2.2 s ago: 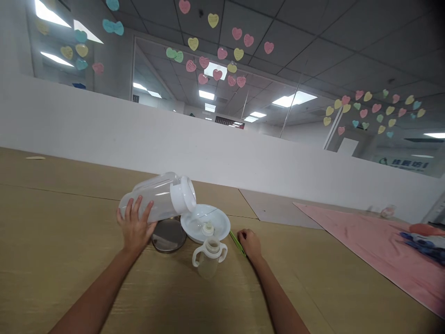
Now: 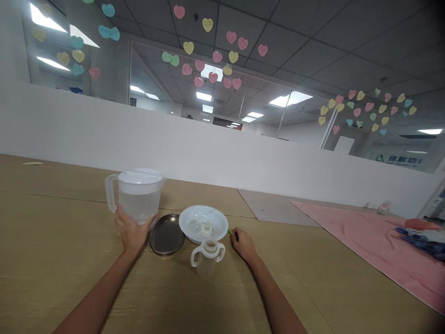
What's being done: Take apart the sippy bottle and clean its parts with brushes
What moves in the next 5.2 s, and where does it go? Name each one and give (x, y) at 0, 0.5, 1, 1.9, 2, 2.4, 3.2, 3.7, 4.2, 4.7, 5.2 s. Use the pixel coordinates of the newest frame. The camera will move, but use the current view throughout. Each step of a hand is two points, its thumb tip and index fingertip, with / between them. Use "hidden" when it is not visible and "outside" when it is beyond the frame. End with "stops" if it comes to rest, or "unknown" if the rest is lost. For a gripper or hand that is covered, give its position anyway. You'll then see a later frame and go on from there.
yellow sponge brush with green handle: (232, 234) (230, 213) (218, 218) (207, 211) (213, 201) (209, 188) (212, 200) (208, 221) (213, 217) (207, 224) (205, 226)
right hand: (233, 236)/(233, 238) (236, 226)/(235, 225) (231, 228)/(228, 232) (217, 226)/(218, 225) (218, 219)/(219, 219) (205, 209)/(208, 212) (223, 213)/(217, 225) (221, 233)/(218, 231) (224, 231)/(222, 229) (220, 236)/(218, 232) (220, 238)/(218, 234)

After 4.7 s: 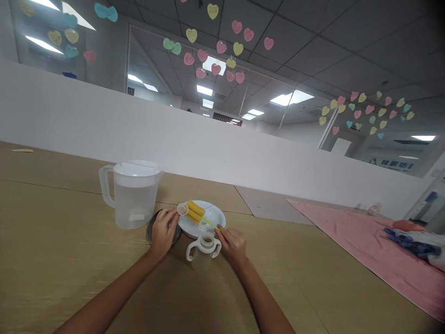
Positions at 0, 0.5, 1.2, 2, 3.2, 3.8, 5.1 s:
yellow sponge brush with green handle: (204, 219) (202, 221) (221, 207) (218, 208) (208, 215) (206, 227) (207, 218)
weighted straw with round clear top: (182, 209) (175, 206) (170, 210) hidden hidden hidden (168, 231)
clear dome bottle cap: hidden hidden hidden (183, 219) (183, 216) (190, 222) (165, 214)
left hand: (177, 214)/(180, 213) (176, 213)/(179, 213) (167, 213)/(167, 213) (187, 225)/(188, 225) (184, 216)/(184, 212) (183, 226)/(196, 218) (164, 215)/(165, 199)
right hand: (217, 232)/(216, 228) (217, 233)/(215, 230) (229, 223)/(226, 224) (228, 223)/(224, 224) (221, 230)/(217, 230) (222, 237)/(218, 236) (226, 233)/(222, 232)

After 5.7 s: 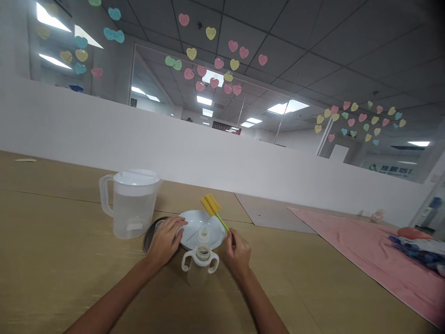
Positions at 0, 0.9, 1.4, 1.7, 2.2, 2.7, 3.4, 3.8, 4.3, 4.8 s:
yellow sponge brush with green handle: (217, 214) (211, 228) (209, 230) (215, 221) (206, 233) (208, 230) (218, 219) (227, 222) (217, 232) (210, 233)
white bottle collar ring: (203, 236) (203, 236) (203, 236) (203, 236) (203, 236) (203, 236) (203, 236) (203, 236) (203, 236) (189, 239)
left hand: (182, 229)/(187, 224) (194, 242)/(199, 242) (198, 241)/(203, 237) (190, 232)/(194, 223) (187, 229)/(190, 217) (181, 225)/(181, 227) (161, 228)/(167, 225) (166, 229)/(173, 228) (169, 229)/(174, 231) (185, 238)/(190, 234)
right hand: (231, 234)/(227, 232) (229, 234)/(228, 240) (228, 235)/(225, 240) (233, 233)/(228, 237) (227, 238)/(222, 242) (231, 235)/(227, 241) (235, 228)/(236, 230) (237, 228)/(240, 229) (232, 230)/(229, 231) (235, 224)/(232, 229)

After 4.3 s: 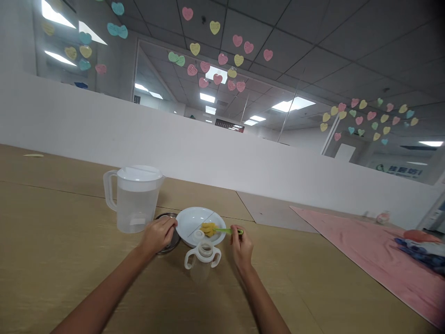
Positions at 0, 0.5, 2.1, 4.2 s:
yellow sponge brush with green handle: (218, 229) (212, 230) (209, 224) (218, 227)
white bottle collar ring: (199, 236) (190, 236) (181, 226) hidden
left hand: (171, 225)/(176, 227) (187, 235)/(192, 231) (184, 228)/(186, 223) (164, 235)/(169, 225)
right hand: (233, 227)/(230, 229) (237, 222)/(233, 227) (235, 221)/(231, 224) (244, 221)/(242, 227)

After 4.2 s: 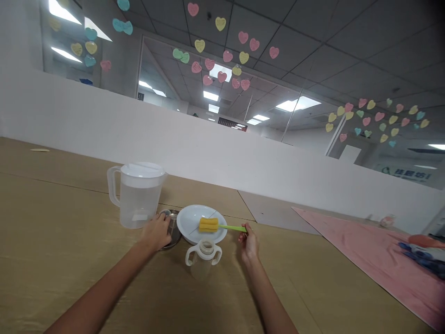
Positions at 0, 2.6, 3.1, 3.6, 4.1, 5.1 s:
yellow sponge brush with green handle: (220, 225) hidden (209, 220) (209, 221) (207, 222) hidden
clear sippy bottle with white handles: (203, 258) (181, 219) (170, 214) (172, 217) (176, 219) (176, 216)
left hand: (166, 231)/(171, 222) (190, 223)/(185, 206) (171, 215)/(182, 204) (172, 218)/(188, 209) (177, 220)/(192, 210) (182, 217)/(183, 201)

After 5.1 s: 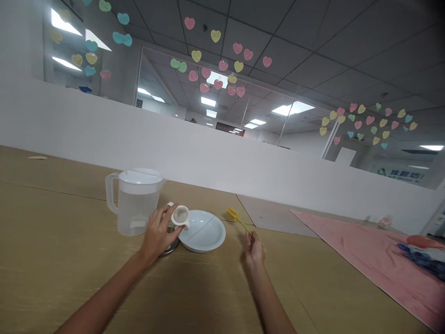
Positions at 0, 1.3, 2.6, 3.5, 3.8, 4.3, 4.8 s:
clear sippy bottle with white handles: (173, 221) (207, 274) stops
weighted straw with round clear top: hidden (169, 238) (168, 234) (189, 234) (191, 230) (188, 234) (186, 229)
thin wire straw brush: (201, 228) (201, 228) (201, 228) (201, 228) (203, 225) (206, 221) (198, 202)
left hand: (180, 222)/(180, 206) (166, 226)/(169, 228) (170, 226)/(172, 226) (186, 233)/(189, 236) (186, 232)/(189, 236) (187, 234)/(188, 239) (187, 231)/(185, 239)

